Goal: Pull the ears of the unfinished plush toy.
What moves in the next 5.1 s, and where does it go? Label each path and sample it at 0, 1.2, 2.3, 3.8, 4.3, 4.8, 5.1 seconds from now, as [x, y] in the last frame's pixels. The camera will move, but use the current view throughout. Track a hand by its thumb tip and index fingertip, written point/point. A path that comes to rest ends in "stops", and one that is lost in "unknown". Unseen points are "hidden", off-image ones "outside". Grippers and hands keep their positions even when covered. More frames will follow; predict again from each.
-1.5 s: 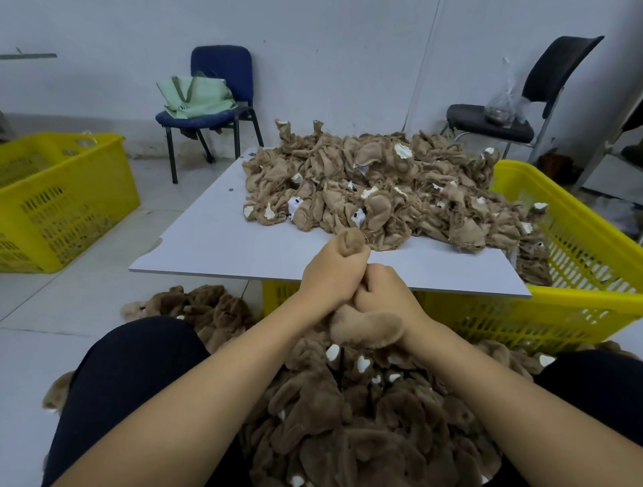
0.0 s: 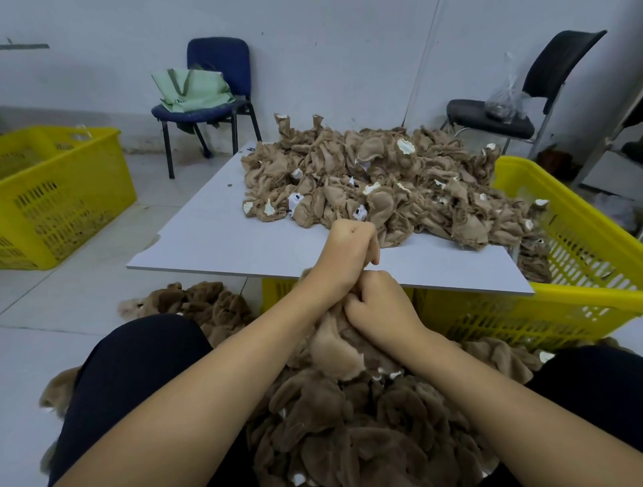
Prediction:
brown unstuffed plush toy: [342, 329] [352, 304] [349, 309] [363, 316] [352, 333] [363, 327] [374, 332]
left hand: [367, 234]/[373, 259] [361, 211]/[353, 254] [343, 217]/[343, 234] [378, 215]/[366, 241] [377, 245]/[363, 253] [384, 228]/[369, 251] [382, 274]/[380, 278]
right hand: [349, 293]/[361, 301] [361, 233]/[357, 247] [332, 243]/[345, 255] unknown

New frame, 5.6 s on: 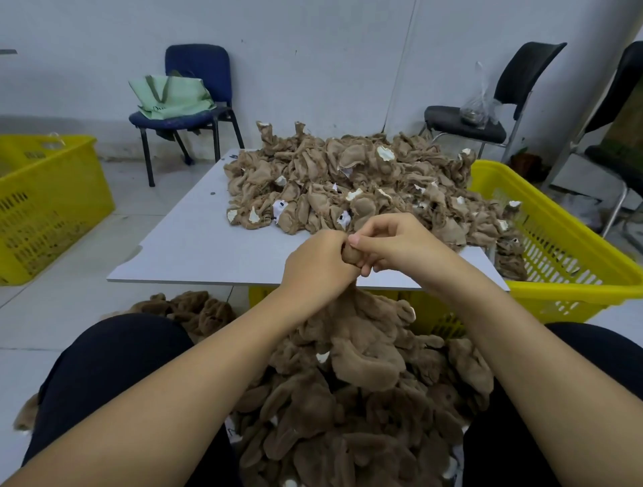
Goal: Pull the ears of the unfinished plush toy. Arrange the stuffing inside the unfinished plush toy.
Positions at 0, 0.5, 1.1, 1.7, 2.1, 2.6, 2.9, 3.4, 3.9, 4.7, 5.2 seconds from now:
brown unstuffed plush toy: [360, 326] [349, 318] [340, 261] [348, 255] [296, 204] [347, 305] [342, 362] stops
brown unstuffed plush toy: [366, 207] [366, 207] [366, 207] [366, 207] [366, 207] [360, 213] [360, 217] [375, 258] [362, 240] [349, 210] [365, 186]
left hand: [353, 264]/[346, 268] [351, 253]/[346, 270] [323, 191]/[333, 184] [339, 223]/[347, 214] [271, 193]/[269, 189] [327, 226]/[314, 206] [320, 220]/[311, 209] [332, 277]/[322, 240] [343, 234]/[323, 240] [328, 216]/[333, 202] [334, 218]/[349, 211]
right hand: [351, 239]/[356, 251] [356, 243]/[349, 244] [345, 242]/[339, 243] [351, 215]/[343, 217] [361, 213]/[354, 215] [362, 231]/[360, 234] [357, 218]/[353, 224] [354, 217]/[384, 211] [390, 188]/[401, 185] [358, 206]/[352, 229] [354, 208]/[372, 192]

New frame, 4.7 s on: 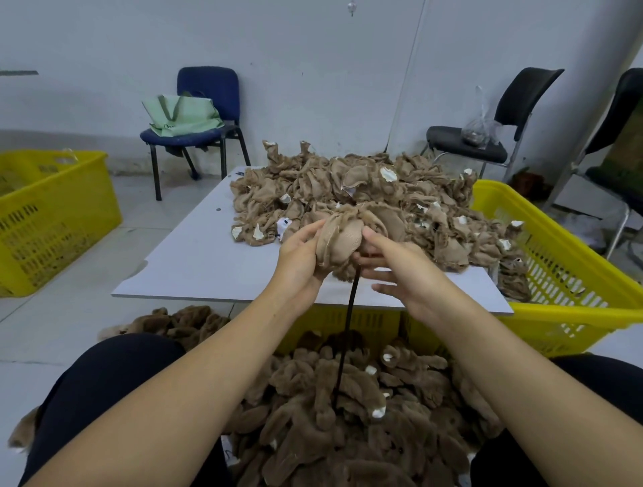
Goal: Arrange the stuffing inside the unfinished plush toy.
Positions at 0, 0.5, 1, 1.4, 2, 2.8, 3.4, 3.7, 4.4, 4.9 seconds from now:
brown unstuffed plush toy: [352, 236] [366, 214] [357, 211] [365, 213] [352, 214] [369, 224] [367, 244] [358, 259] [358, 273] [353, 273]
left hand: [331, 237]/[336, 223] [337, 239]/[352, 233] [339, 225]/[344, 213] [348, 238]/[342, 208] [333, 253]/[339, 211] [341, 255]/[346, 227] [374, 256]/[375, 228] [375, 269]/[366, 235] [368, 281]/[361, 250] [352, 283]/[363, 255]
right hand: [361, 228]/[354, 250] [357, 230]/[375, 214] [363, 219]/[370, 202] [376, 230]/[366, 213] [374, 236]/[360, 230] [371, 245]/[360, 241] [370, 258]/[360, 258] [375, 259]/[369, 260] [352, 248]/[358, 241] [344, 265]/[360, 257]

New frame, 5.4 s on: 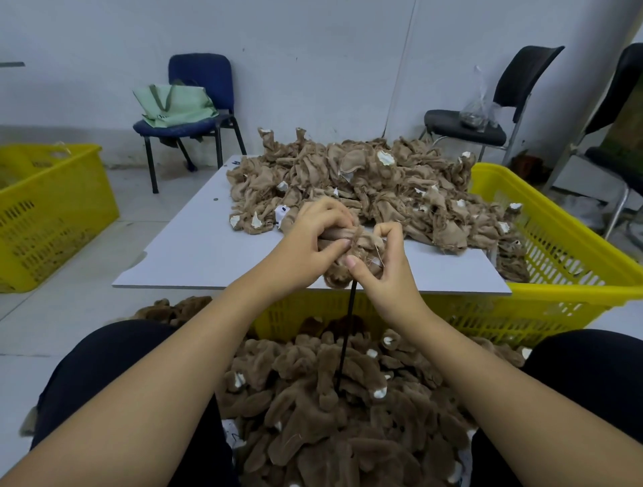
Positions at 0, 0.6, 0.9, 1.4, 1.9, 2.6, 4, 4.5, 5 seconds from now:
brown unstuffed plush toy: [352, 247] [353, 210] [369, 214] [360, 218] [366, 220] [356, 217] [355, 228] [353, 224] [353, 234]
left hand: [345, 241]/[350, 238] [323, 195]/[329, 178] [355, 227]/[350, 188] [343, 233]/[347, 195] [335, 224]/[341, 201] [357, 248]/[349, 237] [364, 259]/[337, 257] [353, 268]/[361, 229] [369, 265]/[363, 230]
right hand: [344, 254]/[367, 242] [356, 212]/[355, 223] [380, 199]/[354, 209] [380, 200]/[348, 204] [333, 241]/[348, 225] [378, 213]/[403, 185] [332, 252]/[361, 207] [328, 254]/[349, 222] [347, 212]/[346, 222]

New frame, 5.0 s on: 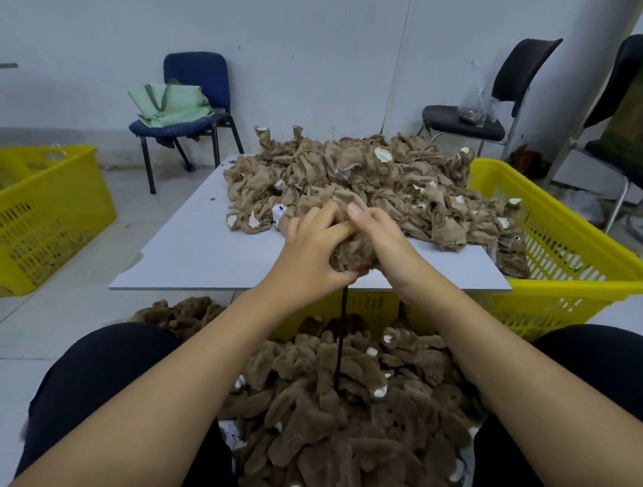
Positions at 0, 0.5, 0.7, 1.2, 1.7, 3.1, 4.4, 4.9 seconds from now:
brown unstuffed plush toy: [350, 233] [353, 239] [350, 225] [332, 238] [342, 255] [354, 270] [345, 282] [347, 251]
left hand: [367, 264]/[360, 229] [354, 228]/[347, 242] [356, 242]/[340, 244] [359, 260]/[348, 260] [362, 265]/[341, 262] [374, 263]/[362, 251] unknown
right hand: [344, 211]/[343, 220] [360, 228]/[350, 222] [356, 231]/[360, 211] [360, 237]/[363, 236] [363, 244]/[361, 250] [342, 221]/[334, 227] [313, 301]/[319, 291] [309, 269]/[322, 246]

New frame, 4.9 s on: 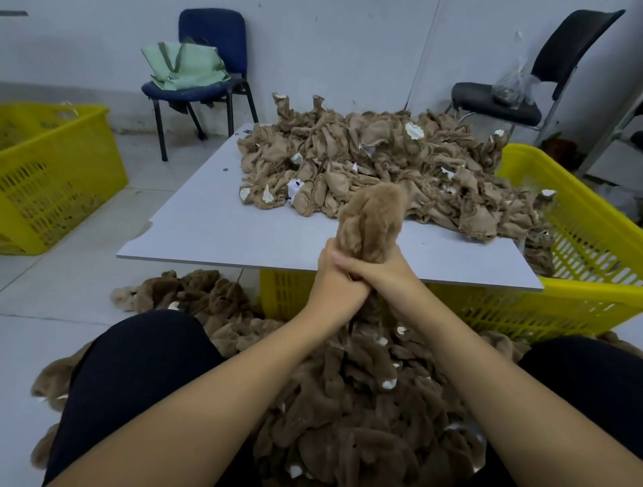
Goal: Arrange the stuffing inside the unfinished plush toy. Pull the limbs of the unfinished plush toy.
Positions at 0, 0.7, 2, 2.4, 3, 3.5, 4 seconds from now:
brown unstuffed plush toy: [370, 236] [348, 199] [363, 216] [354, 217] [363, 217] [360, 217] [351, 214]
left hand: [369, 278]/[357, 248] [365, 196]/[338, 172] [358, 210]/[347, 215] [339, 195]/[328, 208] [364, 197]/[371, 203] [360, 202]/[351, 205] [343, 203]/[340, 204]
right hand: [329, 253]/[344, 228] [366, 204]/[349, 211] [362, 201]/[375, 204] [365, 210]/[355, 204] [370, 207]/[384, 208] [366, 204]/[379, 207] [357, 216]/[367, 210]

